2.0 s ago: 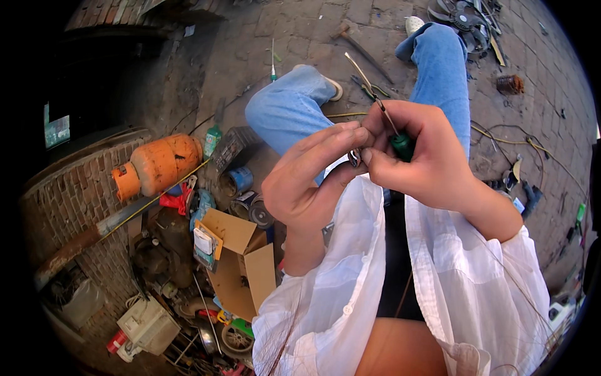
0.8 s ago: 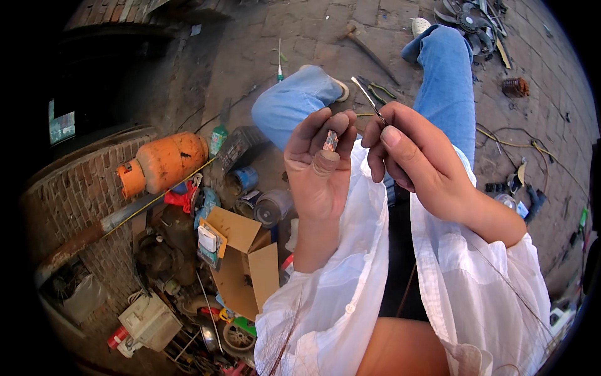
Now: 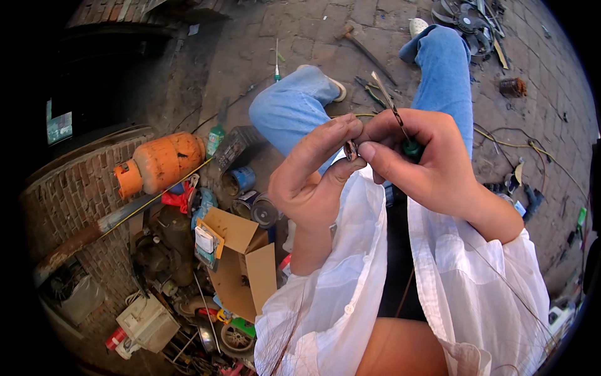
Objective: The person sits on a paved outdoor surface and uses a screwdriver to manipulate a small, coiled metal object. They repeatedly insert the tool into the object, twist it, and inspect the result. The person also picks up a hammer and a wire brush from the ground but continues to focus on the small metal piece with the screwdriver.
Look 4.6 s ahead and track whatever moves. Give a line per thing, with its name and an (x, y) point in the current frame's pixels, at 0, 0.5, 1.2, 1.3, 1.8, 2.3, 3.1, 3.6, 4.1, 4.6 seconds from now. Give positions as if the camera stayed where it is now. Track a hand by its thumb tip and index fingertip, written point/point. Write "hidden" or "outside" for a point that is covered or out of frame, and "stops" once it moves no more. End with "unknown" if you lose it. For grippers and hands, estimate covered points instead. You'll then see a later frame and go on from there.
small copper wire coil: (351, 150) (354, 154) (357, 146) (356, 144) (355, 139) (356, 143) (355, 149) (351, 148) (356, 146) (363, 153)
left hand: (362, 161)/(337, 125) (361, 165)/(339, 127) (360, 159)/(343, 120) (359, 157)/(342, 117) (347, 151)/(336, 111) (361, 164)/(326, 111) (363, 165)/(320, 116) (360, 167)/(320, 109) (365, 158)/(317, 120) (364, 156)/(335, 136)
right hand: (367, 153)/(366, 149) (368, 151)/(374, 152) (370, 143)/(379, 142) (372, 142)/(380, 145) (373, 136)/(372, 149) (369, 136)/(362, 139) (364, 149)/(360, 147) (363, 146)/(359, 154) (365, 143)/(357, 149) (372, 147)/(363, 149)

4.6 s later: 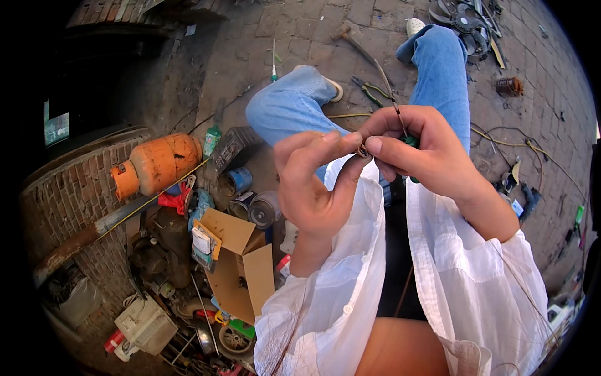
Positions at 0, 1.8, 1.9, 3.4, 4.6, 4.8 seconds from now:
green-handled flathead screwdriver: (399, 117) (393, 95) (392, 94) (406, 93) (391, 110) (388, 114)
small copper wire coil: (362, 150) (354, 117) (354, 116) (365, 124) (360, 135) (360, 135)
left hand: (363, 154)/(334, 133) (358, 128)/(317, 92) (355, 125)/(312, 91) (357, 136)/(329, 107) (348, 135)/(335, 116) (344, 129)/(332, 113)
right hand: (371, 145)/(361, 147) (365, 113)/(358, 119) (364, 111)/(358, 117) (377, 132)/(377, 121) (378, 141)/(381, 126) (381, 141)/(380, 124)

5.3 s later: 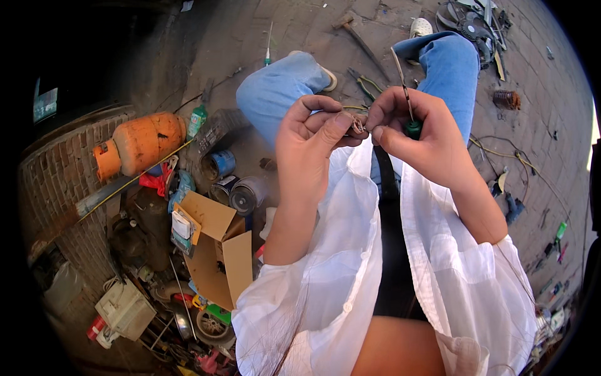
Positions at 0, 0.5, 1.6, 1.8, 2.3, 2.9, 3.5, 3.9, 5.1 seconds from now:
green-handled flathead screwdriver: (408, 101) (378, 111) (393, 121) (393, 122) (401, 121) (416, 128) (397, 158) (413, 121) (388, 162)
small copper wire coil: (358, 126) (331, 134) (352, 145) (355, 144) (362, 137) (357, 140) (363, 146) (357, 143) (359, 136)
left hand: (343, 114)/(337, 103) (311, 132)/(302, 115) (337, 140)/(317, 126) (342, 140)/(320, 125) (358, 150)/(329, 113) (350, 149)/(316, 118) (351, 154)/(331, 131) (349, 149)/(321, 120) (349, 144)/(327, 124)
right hand: (381, 136)/(377, 128) (342, 144)/(346, 134) (363, 148)/(356, 160) (362, 150)/(359, 156) (371, 147)/(369, 155) (370, 147)/(372, 132) (372, 151)/(373, 136) (366, 146)/(372, 136) (374, 150)/(377, 135)

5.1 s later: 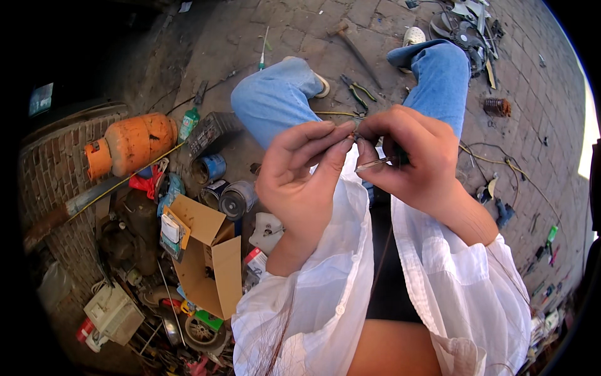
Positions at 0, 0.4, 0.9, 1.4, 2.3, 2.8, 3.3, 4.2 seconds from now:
green-handled flathead screwdriver: (382, 162) (398, 138) (369, 161) (377, 148) (398, 122) (401, 119) (404, 112) (409, 114)
right hand: (368, 151)/(371, 135) (366, 150)/(369, 131) (362, 152)/(365, 133) (358, 148)/(363, 128) (364, 139)/(363, 128) (368, 139)/(371, 126) (360, 135)/(365, 126) (366, 139)/(368, 130)

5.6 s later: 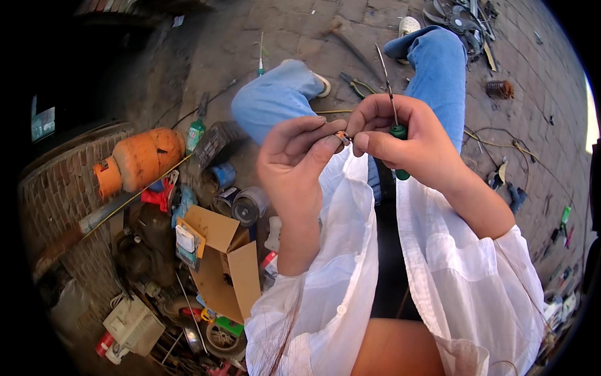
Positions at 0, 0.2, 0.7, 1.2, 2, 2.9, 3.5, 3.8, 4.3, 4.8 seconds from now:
green-handled flathead screwdriver: (393, 109) (397, 105) (381, 107) (357, 148) (355, 153) (358, 160) (354, 156) (356, 157) (362, 160) (352, 138)
small copper wire coil: (343, 137) (346, 142) (338, 132) (309, 126) (316, 127) (314, 130) (313, 126) (313, 127) (314, 128) (305, 125)
left hand: (332, 142)/(314, 121) (336, 145)/(320, 122) (324, 136)/(308, 113) (299, 131)/(275, 118) (308, 131)/(290, 119) (305, 136)/(281, 127) (302, 131)/(280, 123) (304, 135)/(280, 126) (304, 136)/(283, 126) (295, 130)/(276, 121)
right hand: (359, 139)/(356, 138) (357, 145)/(360, 137) (360, 134)/(356, 126) (361, 160)/(351, 158) (357, 158)/(347, 165) (356, 166)/(347, 191) (350, 166)/(337, 186) (354, 162)/(340, 192) (360, 164)/(348, 195) (347, 151)/(340, 143)

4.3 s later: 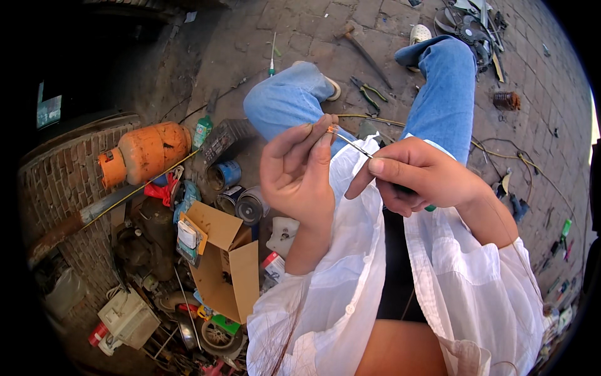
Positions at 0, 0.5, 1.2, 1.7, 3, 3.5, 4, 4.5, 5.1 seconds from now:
green-handled flathead screwdriver: (377, 163) (368, 141) (387, 124) (376, 140) (382, 91) (385, 74) (400, 80) (403, 109) (418, 88)
small copper wire coil: (332, 129) (323, 125) (353, 136) (365, 138) (358, 100) (350, 88) (349, 97) (367, 107) (369, 116)
left hand: (322, 136)/(302, 125) (313, 130)/(294, 119) (344, 144)/(324, 126) (352, 148)/(335, 132) (352, 114)/(329, 89) (352, 100)/(327, 74) (345, 106)/(323, 87) (357, 120)/(346, 100) (362, 123)/(340, 99)
right hand: (375, 166)/(361, 196) (362, 154)/(355, 146) (365, 145)/(371, 131) (370, 144)/(375, 129) (370, 97)/(356, 106) (360, 85)/(354, 95) (371, 102)/(370, 96) (380, 115)/(382, 100) (385, 111)/(382, 110)

